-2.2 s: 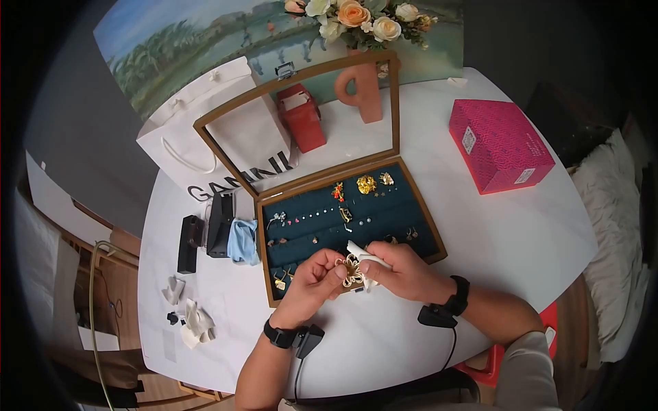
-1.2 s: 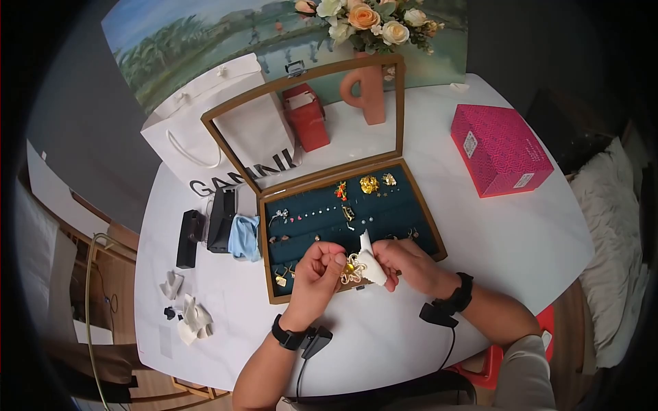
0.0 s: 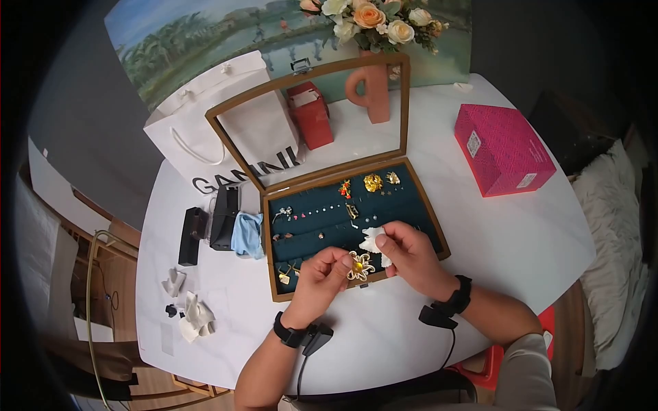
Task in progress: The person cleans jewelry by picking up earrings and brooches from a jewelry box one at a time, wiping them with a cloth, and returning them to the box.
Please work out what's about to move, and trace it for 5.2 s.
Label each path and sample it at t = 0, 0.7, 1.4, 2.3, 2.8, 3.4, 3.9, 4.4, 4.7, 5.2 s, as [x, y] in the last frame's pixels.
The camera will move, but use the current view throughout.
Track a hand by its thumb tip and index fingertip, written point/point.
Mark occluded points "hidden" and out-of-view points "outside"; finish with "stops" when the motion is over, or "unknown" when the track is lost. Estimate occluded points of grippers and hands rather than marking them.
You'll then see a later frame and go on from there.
white cleaning wipe: [374, 242] [379, 260] [383, 260] [385, 254] [385, 257] [384, 253] [388, 245] [380, 253] [392, 243] [375, 264]
left hand: [348, 258]/[352, 263] [350, 259]/[355, 263] [348, 258]/[357, 262] [347, 260]/[353, 255] [348, 267]/[350, 250] [354, 264]/[352, 256] [347, 255]/[352, 260] [349, 263]/[356, 268] [341, 260]/[345, 268] [338, 261]/[343, 269]
right hand: [381, 237]/[377, 241] [365, 276]/[369, 267] [367, 272]/[367, 262] [368, 266]/[366, 257] [367, 267]/[368, 262] [368, 261]/[368, 254] [396, 237]/[371, 225] [374, 260]/[359, 244] [394, 237]/[392, 239] [381, 265]/[387, 276]

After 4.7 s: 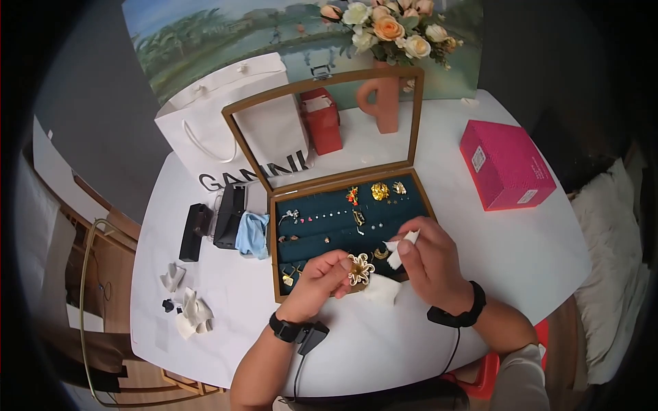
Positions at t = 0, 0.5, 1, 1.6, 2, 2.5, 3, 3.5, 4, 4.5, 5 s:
white cleaning wipe: [401, 249] [382, 269] [379, 300] [356, 336] [354, 344] [360, 344] [385, 329] [368, 295] stops
left hand: [348, 264]/[352, 272] [345, 264]/[350, 272] [346, 267]/[348, 275] [347, 268]/[348, 275] [347, 265]/[348, 276] [349, 267]/[349, 276] [349, 266]/[350, 276] [355, 272]/[360, 282] [353, 267]/[358, 279] [345, 259]/[352, 273] [338, 254]/[344, 264]
right hand: [403, 243]/[400, 245] [388, 270]/[392, 281] [400, 290]/[406, 288] [371, 369]/[380, 361] [366, 348]/[365, 342] [361, 330]/[363, 323] [388, 332]/[386, 324] [377, 283]/[363, 262] [370, 275]/[379, 272] [397, 286]/[405, 287] [377, 287]/[383, 282]

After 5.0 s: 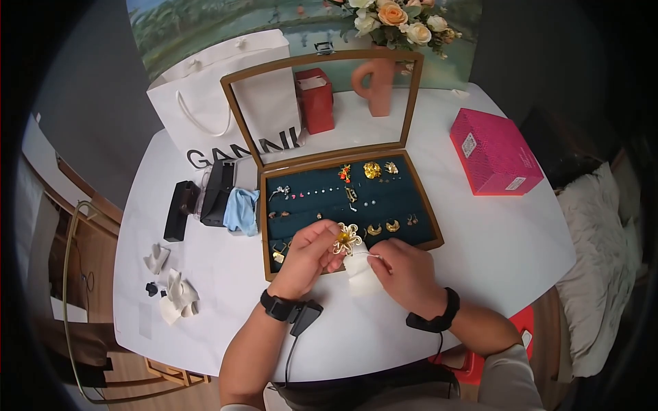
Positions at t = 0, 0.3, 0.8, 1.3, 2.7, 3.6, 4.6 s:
gold flower brooch: [345, 238] [345, 239] [351, 251] [351, 250] [355, 264] [379, 278] [375, 273]
white cleaning wipe: [361, 269] [367, 261] [373, 259] [374, 255] [390, 277] [388, 250] [385, 268]
left hand: [335, 227]/[340, 237] [334, 227]/[340, 236] [343, 241]/[346, 248] [343, 237]/[350, 244] [345, 248]/[361, 247] [376, 260]/[378, 275] [371, 251]/[372, 268]
right hand: [373, 262]/[379, 257] [385, 258]/[386, 248] [389, 256]/[390, 254] [397, 251]/[396, 246] [394, 255]/[386, 262] [391, 265]/[397, 260] [383, 266]/[386, 274]

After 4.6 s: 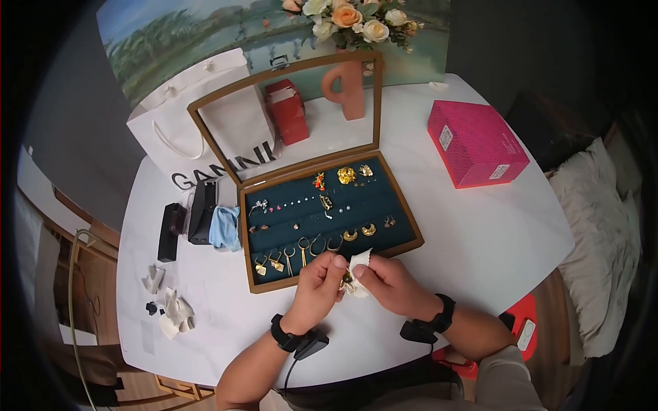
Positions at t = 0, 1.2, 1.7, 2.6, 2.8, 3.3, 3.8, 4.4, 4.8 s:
left hand: [342, 258]/[346, 275] [337, 272]/[349, 268] [337, 273]/[346, 269] [344, 276]/[352, 270] [341, 275]/[348, 276] [342, 276]/[349, 279] [337, 271]/[348, 272] [343, 279]/[350, 279] [344, 281]/[350, 283]
right hand: [356, 272]/[362, 279] [349, 277]/[346, 284] [353, 273]/[355, 277] [354, 273]/[355, 280] [356, 271]/[356, 278] [356, 271]/[357, 278] [356, 271]/[359, 281] [365, 261]/[365, 270] [359, 270]/[369, 263]

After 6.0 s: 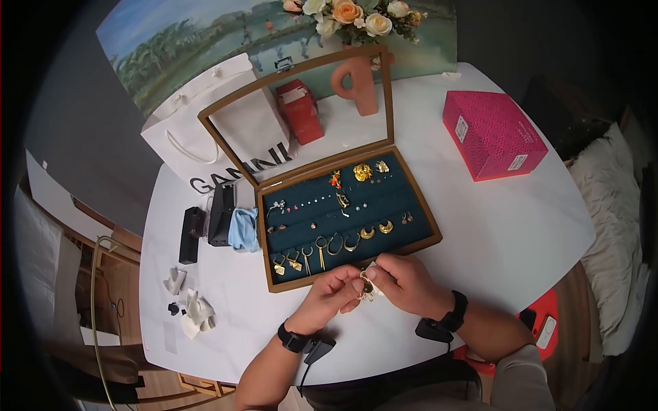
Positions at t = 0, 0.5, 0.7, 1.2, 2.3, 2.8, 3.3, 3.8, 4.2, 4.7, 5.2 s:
right hand: [370, 273]/[380, 276] [371, 270]/[372, 274] [371, 269]/[369, 277] [372, 266]/[369, 284] [372, 268]/[368, 281] [370, 270]/[369, 277] [369, 271]/[369, 280] [368, 272]/[371, 283] [367, 275]/[370, 285] [367, 275]/[370, 281] [371, 268]/[375, 277]

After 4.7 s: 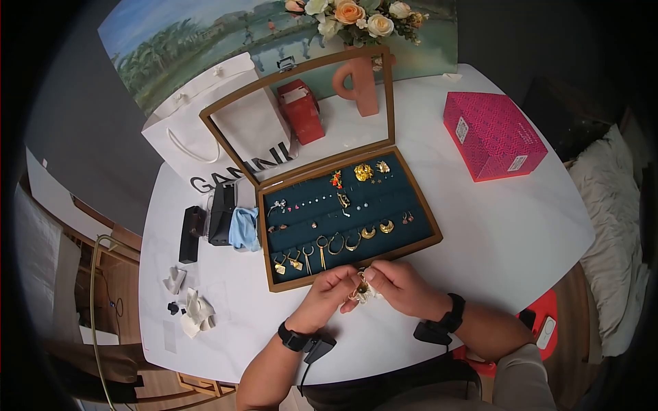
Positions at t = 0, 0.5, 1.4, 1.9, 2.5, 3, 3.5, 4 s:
gold flower brooch: [362, 290] [363, 291] [363, 295] [371, 303] [365, 280] [372, 290] [365, 282] [366, 273]
white cleaning wipe: [372, 288] [376, 280] [374, 294] [377, 287] [381, 279] [377, 271] [374, 275] [379, 269]
left hand: [355, 278]/[356, 290] [357, 281]/[359, 291] [357, 287]/[361, 291] [363, 297]/[364, 306] [356, 278]/[359, 283] [364, 288]/[365, 296] [357, 280]/[360, 283] [354, 275]/[357, 281]
right hand: [368, 274]/[371, 281] [372, 267]/[376, 276] [367, 281]/[375, 289] [372, 268]/[379, 281] [377, 263]/[381, 279] [374, 268]/[385, 278] [372, 272]/[381, 280] [377, 265]/[384, 274]

